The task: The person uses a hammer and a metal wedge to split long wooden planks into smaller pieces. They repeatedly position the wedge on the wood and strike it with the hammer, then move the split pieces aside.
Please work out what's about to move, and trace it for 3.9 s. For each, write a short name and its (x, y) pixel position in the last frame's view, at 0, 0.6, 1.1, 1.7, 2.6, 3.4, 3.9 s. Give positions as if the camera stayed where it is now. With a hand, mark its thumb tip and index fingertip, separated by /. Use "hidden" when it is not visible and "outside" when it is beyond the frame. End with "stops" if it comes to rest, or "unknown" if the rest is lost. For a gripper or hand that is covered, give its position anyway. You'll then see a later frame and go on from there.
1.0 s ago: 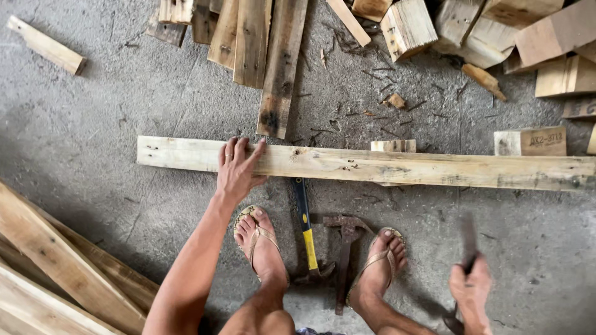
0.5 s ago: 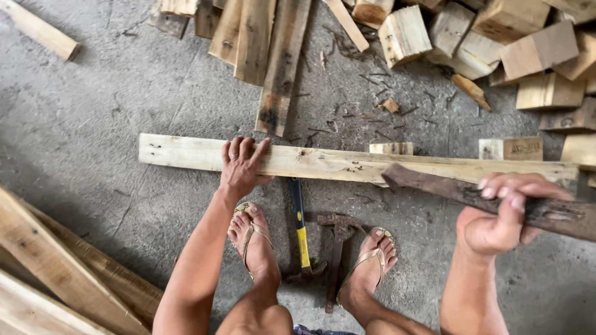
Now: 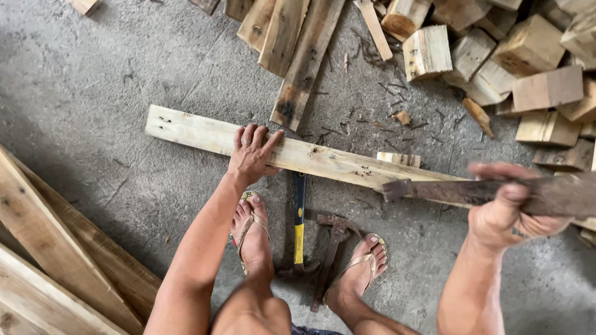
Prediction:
rusty flat metal pry bar: (503, 194) (489, 198) (485, 212) (475, 223) (469, 190) (467, 210) (470, 212)
left hand: (277, 174)/(280, 131) (278, 174)/(281, 131) (341, 186)/(350, 143) (351, 186)/(354, 182) (315, 182)/(305, 126) (352, 165)/(373, 151) (336, 150)/(339, 106)
right hand: (519, 181)/(514, 178) outside/(572, 200) outside/(587, 237) outside/(557, 250) (585, 210)/(532, 200) (559, 235)/(536, 215) (585, 248)/(544, 238)

